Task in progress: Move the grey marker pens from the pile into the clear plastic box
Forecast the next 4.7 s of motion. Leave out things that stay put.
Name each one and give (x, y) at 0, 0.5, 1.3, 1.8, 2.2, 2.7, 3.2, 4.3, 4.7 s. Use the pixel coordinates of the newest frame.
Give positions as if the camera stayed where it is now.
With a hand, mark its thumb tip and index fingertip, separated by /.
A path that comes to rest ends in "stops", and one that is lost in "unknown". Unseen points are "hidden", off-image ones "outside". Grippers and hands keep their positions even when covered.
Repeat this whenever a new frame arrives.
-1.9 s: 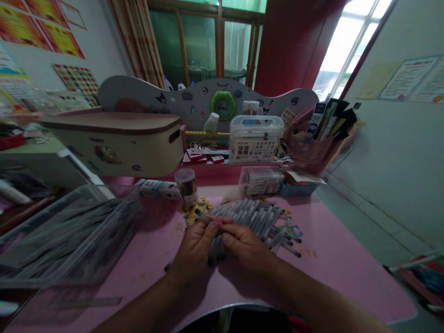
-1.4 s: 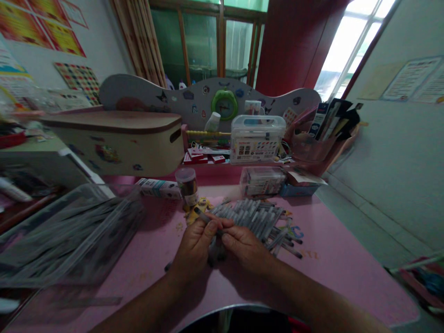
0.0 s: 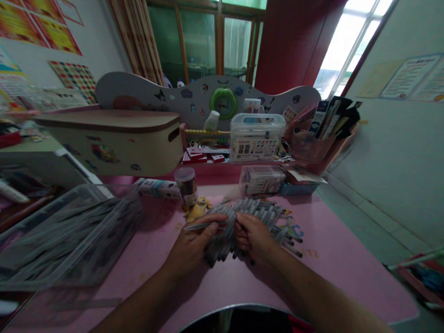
grey marker pen: (205, 225) (203, 218) (204, 220) (203, 217) (205, 218) (173, 210) (214, 246) (195, 216) hidden
thin dark pen refill: hidden hidden hidden hidden hidden (229, 196) (226, 225) hidden hidden
left hand: (222, 225)/(225, 220) (212, 213)/(214, 216) (212, 215)/(214, 218) (208, 211)/(211, 214) (209, 213)/(212, 216) (180, 203)/(184, 201) (214, 221)/(218, 226) (208, 216)/(209, 214) unknown
right hand: (235, 210)/(239, 228) (232, 217)/(233, 227) (232, 215)/(233, 232) (228, 219)/(235, 228) (234, 220)/(232, 225) (240, 209)/(239, 219) (237, 233)/(232, 229) (233, 226)/(226, 211) (232, 231)/(222, 219)

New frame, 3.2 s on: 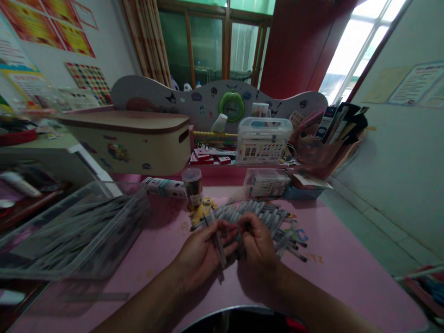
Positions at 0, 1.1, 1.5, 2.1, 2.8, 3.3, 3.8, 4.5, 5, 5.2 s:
grey marker pen: (219, 246) (202, 216) hidden hidden hidden hidden hidden hidden hidden hidden
grey marker pen: hidden hidden (186, 252) (186, 252) (196, 232) (223, 224) (222, 211) (216, 208) (213, 246) (217, 217)
left hand: (219, 222)/(223, 227) (214, 217)/(215, 215) unknown
right hand: (242, 235)/(237, 230) (238, 227)/(232, 212) (237, 232)/(228, 220) (239, 229)/(230, 218) (238, 229)/(229, 219) (231, 231)/(223, 226) (232, 226)/(219, 214) (229, 227)/(223, 222) (241, 211)/(249, 229) (244, 209)/(250, 225)

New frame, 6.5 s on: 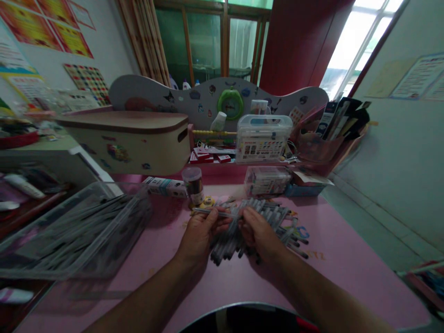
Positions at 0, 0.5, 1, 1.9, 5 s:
grey marker pen: (212, 213) (214, 213) (213, 213) (183, 205) hidden
left hand: (221, 209)/(223, 211) (221, 209)/(219, 209) (222, 209)/(220, 210) (178, 198)/(183, 197) (142, 212)/(145, 205)
right hand: (239, 212)/(241, 221) (242, 209)/(241, 223) (242, 209)/(242, 225) (241, 217)/(247, 221) (240, 230)/(232, 228)

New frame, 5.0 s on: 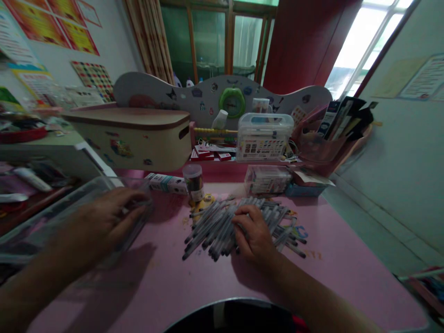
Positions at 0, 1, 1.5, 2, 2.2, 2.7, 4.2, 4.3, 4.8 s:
grey marker pen: hidden (207, 210) (224, 211) (220, 215) (219, 217) (219, 218) (209, 214) stops
left hand: (143, 206)/(146, 200) (202, 213)/(205, 213) (233, 214)/(234, 209) (225, 214)/(230, 217) (226, 214)/(231, 219) (224, 211)/(229, 218) (225, 212)/(228, 212) (222, 208)/(225, 211) (220, 208)/(224, 212)
right hand: (238, 227)/(230, 225) (236, 223)/(232, 206) (232, 223)/(226, 230) (228, 227)/(233, 242) (227, 227)/(231, 242) (227, 228)/(226, 237) (240, 207)/(244, 222) (238, 211)/(240, 220) (234, 218)/(238, 217)

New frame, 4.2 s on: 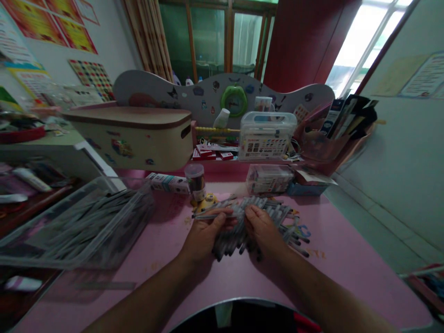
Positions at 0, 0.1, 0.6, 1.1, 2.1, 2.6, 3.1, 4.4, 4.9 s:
grey marker pen: (212, 214) (212, 213) (213, 213) (213, 213) (211, 211) (172, 196) (218, 232) (201, 205) hidden
thin dark pen refill: hidden hidden hidden hidden hidden (232, 203) (215, 234) hidden hidden
left hand: (229, 212)/(231, 212) (225, 208)/(228, 211) (223, 208)/(226, 211) (225, 206)/(227, 211) (218, 207)/(221, 213) (173, 187)/(181, 188) (220, 213)/(223, 221) (214, 208)/(215, 211) unknown
right hand: (243, 207)/(248, 222) (241, 211)/(243, 220) (237, 218)/(242, 217) (241, 212)/(242, 220) (241, 218)/(239, 219) (241, 215)/(250, 221) (246, 221)/(242, 216) (239, 228)/(235, 207) (237, 229)/(230, 212)

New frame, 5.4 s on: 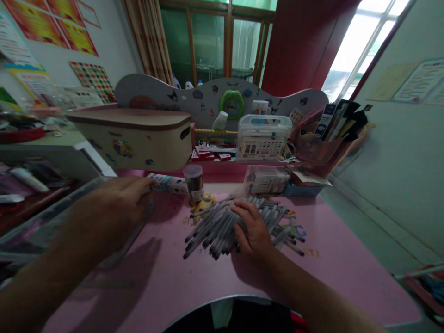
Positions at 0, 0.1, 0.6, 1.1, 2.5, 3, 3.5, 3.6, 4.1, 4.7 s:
grey marker pen: (210, 209) (210, 209) (214, 203) (214, 197) (215, 213) (214, 213) (214, 212) (213, 211) (215, 251) (211, 223)
left hand: (160, 199)/(168, 192) (178, 206)/(188, 201) (207, 209)/(208, 211) (204, 197)/(204, 199) (226, 216)/(226, 229) (224, 214)/(229, 222) (225, 216)/(228, 223) (222, 212)/(223, 221) (231, 234)/(232, 228) (227, 224)/(228, 217)
right hand: (237, 225)/(229, 209) (239, 224)/(231, 208) (239, 222)/(231, 206) (241, 217)/(236, 201) (224, 231)/(220, 243) (223, 229)/(213, 237) (221, 232)/(210, 236) (222, 231)/(212, 232) (235, 214)/(240, 224) (240, 205)/(243, 223)

